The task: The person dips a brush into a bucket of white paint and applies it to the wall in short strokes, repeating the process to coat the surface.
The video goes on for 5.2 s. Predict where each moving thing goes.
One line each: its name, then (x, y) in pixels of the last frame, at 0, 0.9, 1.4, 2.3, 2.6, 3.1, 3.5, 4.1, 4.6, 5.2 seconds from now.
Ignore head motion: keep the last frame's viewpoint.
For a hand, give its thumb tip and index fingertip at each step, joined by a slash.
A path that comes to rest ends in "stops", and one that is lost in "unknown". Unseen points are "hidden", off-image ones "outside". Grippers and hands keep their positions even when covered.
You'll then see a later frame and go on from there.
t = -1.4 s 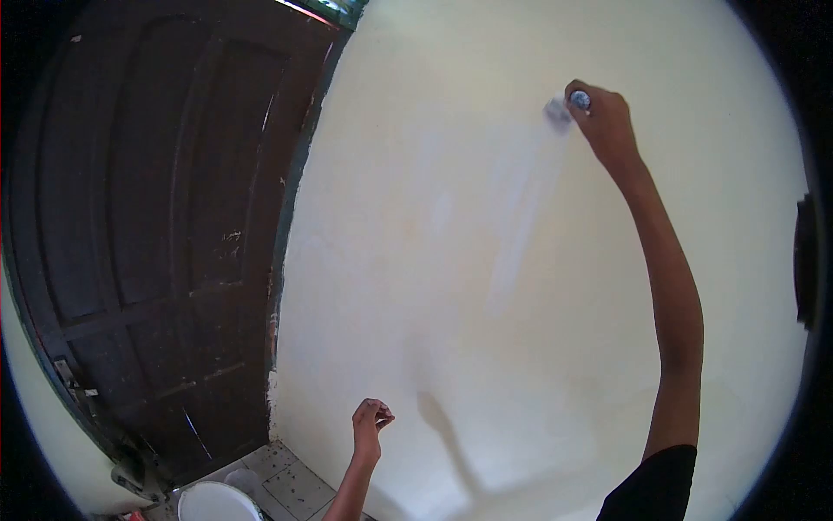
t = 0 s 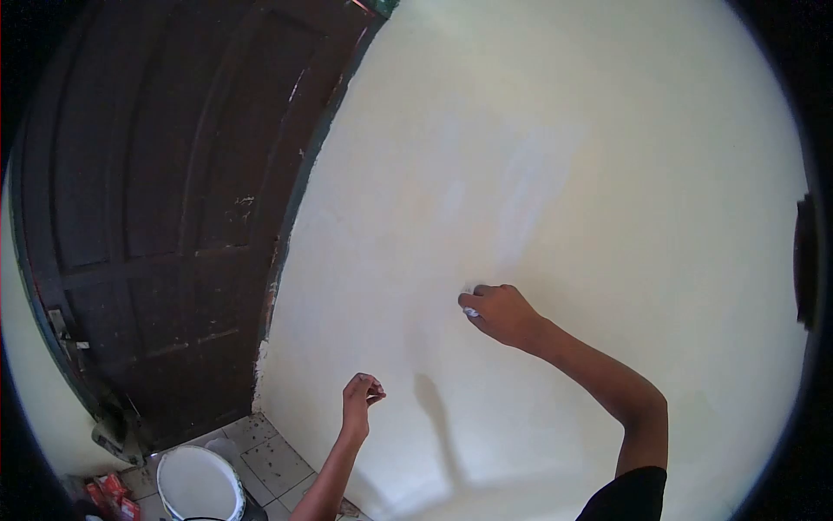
paintbrush with blue handle: (474, 300) (422, 385) (476, 258) (483, 254) (476, 286) (539, 140) (464, 259) (537, 113) (460, 289) (556, 147)
right hand: (477, 309)/(470, 299) (425, 388)/(423, 384) (468, 283)/(460, 273) (475, 281)/(465, 273) (473, 295)/(473, 288) (538, 162)/(528, 151) (468, 267)/(462, 260) (537, 131)/(530, 119) (463, 305)/(459, 299) (558, 159)/(556, 149)

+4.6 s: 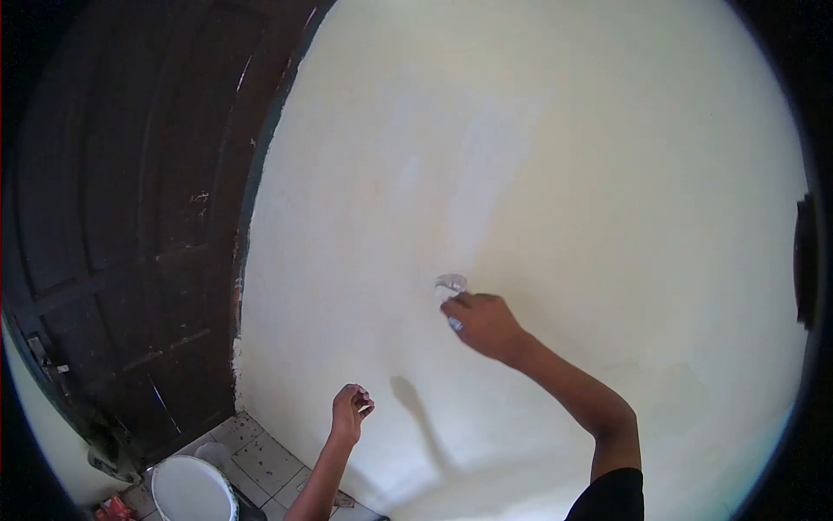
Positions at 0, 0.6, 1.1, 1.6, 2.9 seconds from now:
paintbrush with blue handle: (450, 298) (560, 142) (534, 212) (504, 254) (422, 384)
left hand: (355, 388)/(359, 394) (354, 389)/(358, 395) (353, 389)/(357, 396) (352, 388)/(357, 394) (323, 395)/(327, 400)
right hand: (455, 315)/(450, 309) (561, 156)/(560, 145) (546, 214)/(544, 207) (489, 285)/(487, 276) (429, 389)/(425, 383)

